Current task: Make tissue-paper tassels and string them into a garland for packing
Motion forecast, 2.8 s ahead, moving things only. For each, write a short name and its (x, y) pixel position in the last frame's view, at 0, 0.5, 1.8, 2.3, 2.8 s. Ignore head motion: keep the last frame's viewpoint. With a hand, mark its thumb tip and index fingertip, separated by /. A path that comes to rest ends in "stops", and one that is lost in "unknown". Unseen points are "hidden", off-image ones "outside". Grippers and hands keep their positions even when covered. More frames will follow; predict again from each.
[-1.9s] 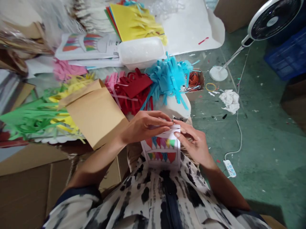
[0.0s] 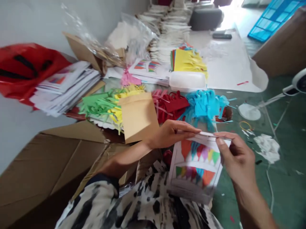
white garland packet with colorful printed picture: (195, 165) (205, 133) (202, 167) stops
tan paper envelope: (139, 116) (140, 118) (169, 131) (179, 134) (175, 137)
left hand: (196, 136)/(203, 133) (140, 98)/(138, 89) (192, 101)/(196, 107) (187, 108)/(202, 100) (189, 113)/(201, 105)
right hand: (216, 140)/(215, 135) (219, 104)/(222, 103) (210, 112)/(204, 102) (217, 112)/(208, 108) (204, 120)/(197, 114)

